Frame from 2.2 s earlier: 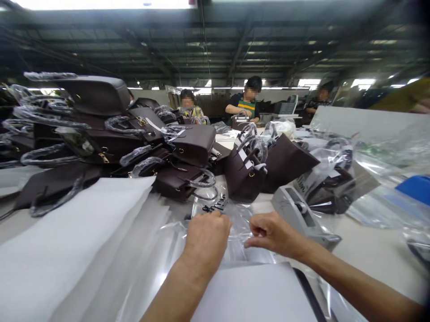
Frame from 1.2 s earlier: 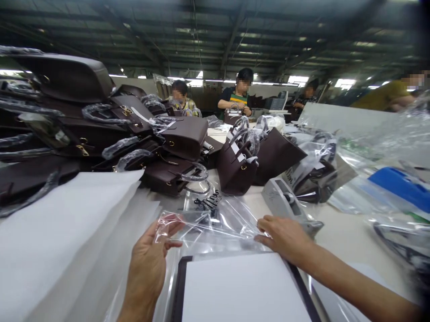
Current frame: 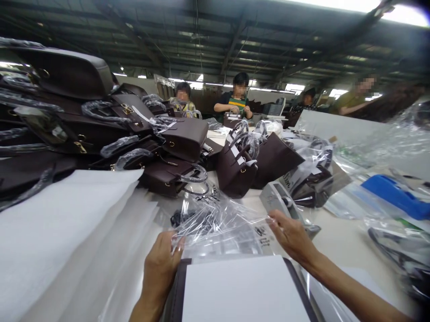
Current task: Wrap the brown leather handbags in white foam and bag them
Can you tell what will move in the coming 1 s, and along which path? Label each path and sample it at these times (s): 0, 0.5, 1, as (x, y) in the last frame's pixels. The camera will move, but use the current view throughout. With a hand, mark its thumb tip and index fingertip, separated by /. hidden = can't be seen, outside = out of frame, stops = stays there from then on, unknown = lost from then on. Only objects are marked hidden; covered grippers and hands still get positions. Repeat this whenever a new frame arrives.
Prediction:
right hand: (267, 221)/(267, 225) (272, 236)/(272, 237) (276, 249)/(264, 231)

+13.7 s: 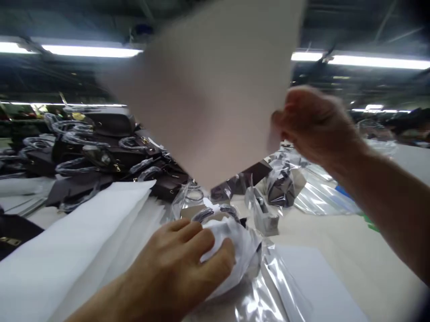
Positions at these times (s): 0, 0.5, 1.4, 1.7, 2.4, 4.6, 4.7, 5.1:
clear plastic bag: (222, 240) (222, 243) (227, 253) (230, 250) (225, 254) (324, 198) (326, 199) (339, 204)
foam-wrapped brown handbag: (225, 250) (223, 260) (223, 265) (225, 263) (218, 265) (318, 201) (318, 202) (332, 204)
white paper sheet: (215, 94) (246, 231) (224, 263) (218, 266) (200, 272) (306, 198) (306, 200) (298, 189)
left hand: (216, 255)/(230, 251) (218, 240)/(207, 245) (213, 227)/(207, 223) (211, 238)/(201, 240) (205, 238)/(193, 243) (214, 189)/(214, 186) (219, 179)/(215, 174) (231, 157)/(229, 160)
right hand: (267, 139)/(256, 132) (240, 223)/(242, 229) (245, 242)/(257, 247) unknown

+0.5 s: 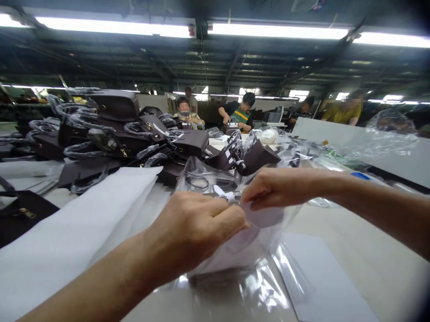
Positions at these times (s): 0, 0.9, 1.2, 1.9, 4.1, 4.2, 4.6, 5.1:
clear plastic bag: (228, 228) (233, 238) (237, 235) (232, 238) (332, 191) (333, 192) (347, 197) (347, 197)
foam-wrapped brown handbag: (232, 243) (231, 248) (234, 246) (228, 248) (326, 193) (326, 194) (341, 197) (341, 197)
white paper sheet: (259, 217) (233, 246) (229, 248) (215, 253) (314, 190) (314, 192) (308, 179) (308, 179)
brown leather handbag: (230, 158) (230, 158) (230, 158) (230, 158) (230, 158) (230, 158) (233, 167) (219, 169)
left hand: (238, 223)/(225, 228) (233, 210)/(224, 206) (230, 221)/(218, 223) (225, 220)/(210, 225) (221, 177)/(221, 174) (226, 168)/(222, 163) (239, 146)/(236, 149) (213, 131)/(211, 141)
right hand: (256, 209)/(256, 214) (258, 228)/(270, 233) unknown

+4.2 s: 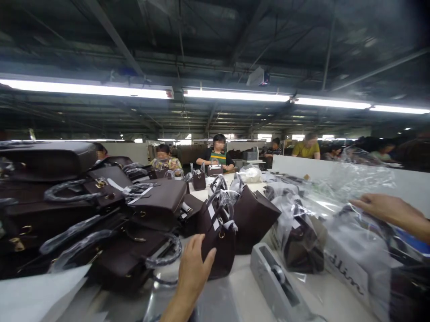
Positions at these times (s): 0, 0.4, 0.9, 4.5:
clear plastic bag: (366, 255) (393, 266) stops
foam-wrapped brown handbag: (370, 270) (401, 279) stops
left hand: (210, 247)/(204, 235) (225, 202)/(223, 206) (166, 218)/(165, 236) unknown
right hand: (346, 196)/(364, 203) (305, 208)/(302, 199) (271, 247)/(261, 212) unknown

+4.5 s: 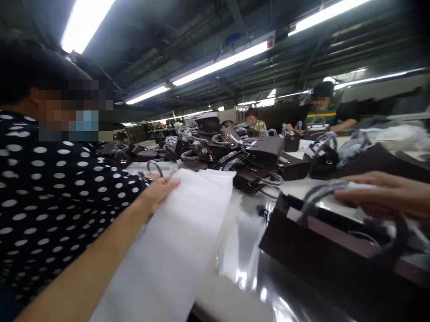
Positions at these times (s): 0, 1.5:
brown leather handbag: (343, 264) (332, 284)
white foam sheet: (171, 246) (289, 204)
left hand: (182, 182)/(184, 182) (278, 225)/(278, 226)
right hand: (336, 194)/(349, 208) (327, 254)/(331, 253)

